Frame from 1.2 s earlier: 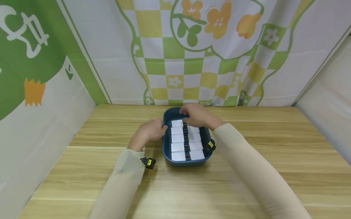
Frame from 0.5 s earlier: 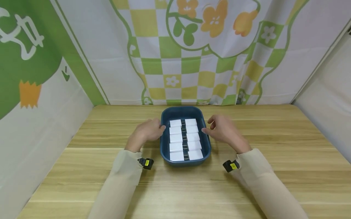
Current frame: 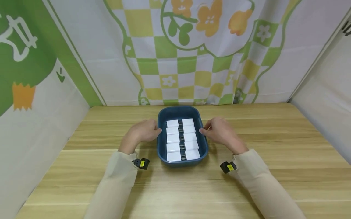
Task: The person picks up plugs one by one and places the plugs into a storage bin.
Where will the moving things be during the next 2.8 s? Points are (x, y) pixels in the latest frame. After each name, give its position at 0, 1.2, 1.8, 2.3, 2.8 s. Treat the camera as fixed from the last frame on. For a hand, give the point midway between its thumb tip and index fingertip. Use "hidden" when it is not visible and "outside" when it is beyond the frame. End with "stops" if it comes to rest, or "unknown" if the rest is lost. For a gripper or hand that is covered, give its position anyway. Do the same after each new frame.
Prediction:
dark blue storage bin with white plugs: (182, 136) (191, 133) (192, 133) (192, 134) hidden
left hand: (153, 132) (163, 130) stops
right hand: (197, 131) (208, 130) stops

